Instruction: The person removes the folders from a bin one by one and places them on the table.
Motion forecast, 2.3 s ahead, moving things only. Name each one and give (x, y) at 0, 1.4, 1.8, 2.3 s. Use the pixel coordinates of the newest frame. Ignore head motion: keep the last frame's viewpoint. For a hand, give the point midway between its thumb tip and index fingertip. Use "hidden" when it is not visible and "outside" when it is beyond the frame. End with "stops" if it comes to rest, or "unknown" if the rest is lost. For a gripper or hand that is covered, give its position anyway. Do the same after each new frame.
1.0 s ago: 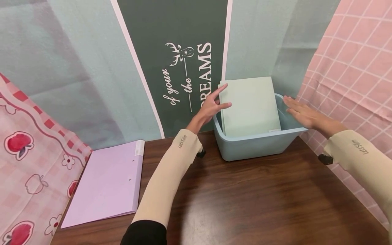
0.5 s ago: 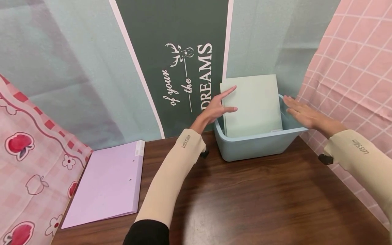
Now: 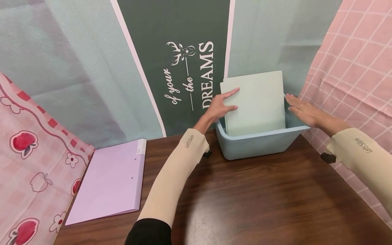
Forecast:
pale green folder: (254, 107) (248, 98) (243, 92) (240, 87)
left hand: (243, 98) (233, 89) (226, 85) (222, 83)

